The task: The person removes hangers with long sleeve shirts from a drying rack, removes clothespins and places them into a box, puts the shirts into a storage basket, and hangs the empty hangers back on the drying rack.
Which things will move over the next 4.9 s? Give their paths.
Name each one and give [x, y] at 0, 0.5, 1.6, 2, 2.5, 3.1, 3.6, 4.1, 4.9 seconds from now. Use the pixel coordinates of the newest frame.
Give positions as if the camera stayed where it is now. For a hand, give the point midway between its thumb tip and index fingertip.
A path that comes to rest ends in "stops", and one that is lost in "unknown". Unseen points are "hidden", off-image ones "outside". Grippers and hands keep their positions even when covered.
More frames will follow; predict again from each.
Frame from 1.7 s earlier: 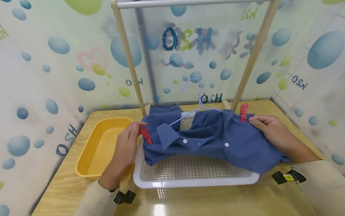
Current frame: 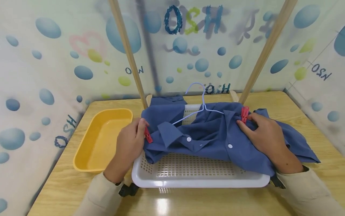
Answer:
red clothespin: [148, 136] [148, 137] [143, 130] [141, 129] [141, 128] [140, 127] stops
left hand: [143, 123] [142, 129] [137, 124] [133, 124] [130, 124] [130, 123] stops

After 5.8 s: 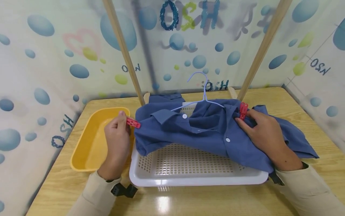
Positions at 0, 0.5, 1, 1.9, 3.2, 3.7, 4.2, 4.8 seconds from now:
blue long sleeve shirt: [215, 132] [214, 133] [214, 133] [215, 134] [218, 136] [225, 137] stops
light blue hanger: [205, 100] [202, 103] [201, 103] [201, 104] [195, 103] [198, 105] stops
red clothespin: [133, 123] [125, 120] [111, 116] [108, 142] [106, 148] stops
left hand: [123, 117] [115, 116] [109, 114] [108, 147] [226, 99] [240, 107] stops

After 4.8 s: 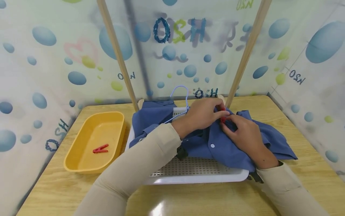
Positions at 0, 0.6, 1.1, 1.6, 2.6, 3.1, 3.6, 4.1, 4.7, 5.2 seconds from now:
blue long sleeve shirt: [209, 139] [205, 137] [205, 137] [204, 137] [203, 136] [203, 137] [201, 137] stops
red clothespin: [223, 113] [208, 93] [129, 109] [95, 145] [94, 150] [93, 153] stops
left hand: [224, 113] [208, 95] [129, 109] [97, 145] [132, 130] [152, 134] [149, 135] [145, 136] [139, 138] [139, 136]

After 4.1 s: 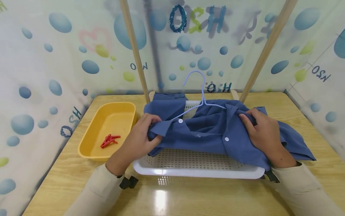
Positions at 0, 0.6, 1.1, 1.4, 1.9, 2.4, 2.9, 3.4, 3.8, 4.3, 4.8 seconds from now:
left hand: [158, 128] [152, 129] [152, 128] [150, 127] [151, 128] [148, 130] [149, 129] [149, 128] [148, 127] [148, 125] [148, 124]

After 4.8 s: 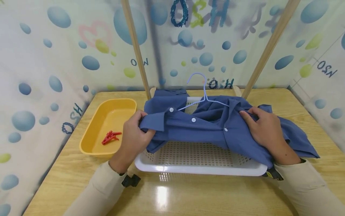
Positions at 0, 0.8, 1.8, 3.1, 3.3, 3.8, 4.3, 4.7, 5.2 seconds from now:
left hand: [149, 121] [147, 133] [145, 136] [144, 130] [145, 129] [140, 120] [144, 121] [148, 119] [144, 115]

